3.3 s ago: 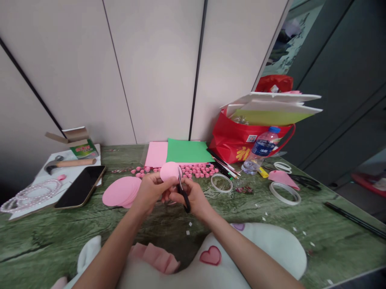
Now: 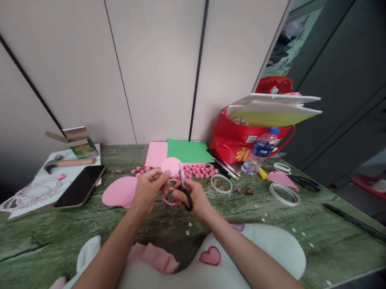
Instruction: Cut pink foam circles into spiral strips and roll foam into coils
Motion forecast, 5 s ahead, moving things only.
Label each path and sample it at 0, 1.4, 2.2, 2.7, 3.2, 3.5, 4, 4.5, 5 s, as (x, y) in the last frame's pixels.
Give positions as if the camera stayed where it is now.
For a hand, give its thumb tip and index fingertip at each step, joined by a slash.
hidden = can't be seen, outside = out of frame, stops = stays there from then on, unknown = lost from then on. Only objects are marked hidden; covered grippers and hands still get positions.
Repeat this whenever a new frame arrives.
left hand: (171, 173)/(168, 182) (176, 176)/(169, 185) (169, 171)/(167, 179) (174, 174)/(173, 186) (178, 178)/(171, 192) (177, 177)/(171, 190) (174, 174)/(169, 186) (172, 172)/(169, 186) (177, 178)/(170, 190)

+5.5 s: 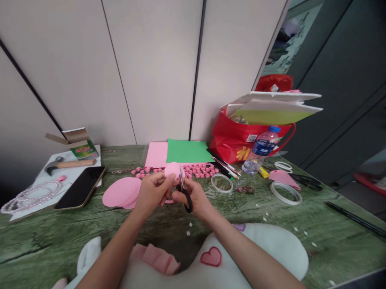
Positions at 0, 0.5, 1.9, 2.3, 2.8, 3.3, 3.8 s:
black-handled scissors: (184, 191) (184, 191) (184, 191) (183, 191) (180, 195) (183, 193) (190, 184)
pink foam circle: (173, 171) (172, 169) (172, 172) (172, 169) (169, 171) (173, 175) (177, 198)
left hand: (175, 176)/(168, 189) (171, 173)/(167, 185) (175, 177)/(169, 192) (170, 173)/(167, 186) (172, 174)/(168, 189) (175, 178)/(168, 191) (180, 190)/(171, 201)
right hand: (172, 197)/(174, 187) (171, 196)/(174, 190) (171, 197)/(173, 190) (171, 197)/(174, 192) (169, 201)/(173, 195) (171, 199)/(174, 194) (178, 191)/(181, 180)

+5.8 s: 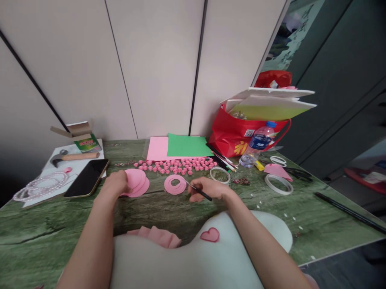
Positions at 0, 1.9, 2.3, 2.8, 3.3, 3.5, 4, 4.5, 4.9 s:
black-handled scissors: (198, 191) (191, 185) (203, 183) (198, 179) (190, 191) (188, 197) stops
pink foam circle: (131, 181) (135, 152) (163, 167) (176, 180) (164, 174) (170, 174) stops
left hand: (129, 191)/(128, 183) (133, 160)/(130, 158) (167, 173)/(164, 169) (178, 183)/(174, 179) (172, 177)/(169, 173) (173, 178)/(171, 176) (175, 180)/(174, 181) (177, 182)/(175, 184) (178, 182)/(176, 187)
right hand: (192, 195)/(192, 189) (181, 186)/(183, 181) (191, 174)/(192, 176) (186, 180)/(187, 174) (181, 196)/(180, 190) (177, 207)/(177, 196) (177, 208)/(175, 198) (177, 205)/(176, 197) (178, 204)/(179, 197)

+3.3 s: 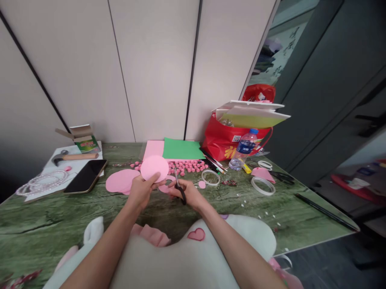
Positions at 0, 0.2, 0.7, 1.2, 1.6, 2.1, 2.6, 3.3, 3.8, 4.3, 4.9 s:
pink foam circle: (154, 169) (159, 169) (160, 171) stops
left hand: (163, 174)/(161, 172) (164, 175)/(163, 174) (166, 177)/(165, 179) (168, 180)/(166, 182) (168, 180)/(167, 184) (169, 180)/(169, 184) (169, 180)/(169, 185) (171, 182)/(170, 186) (170, 181)/(169, 185) (168, 179)/(169, 184) (171, 182)/(170, 189)
right hand: (170, 192)/(170, 187) (166, 200)/(168, 192) (166, 200)/(165, 193) (166, 198)/(166, 193) (167, 196)/(169, 192) (167, 195)/(170, 191) stops

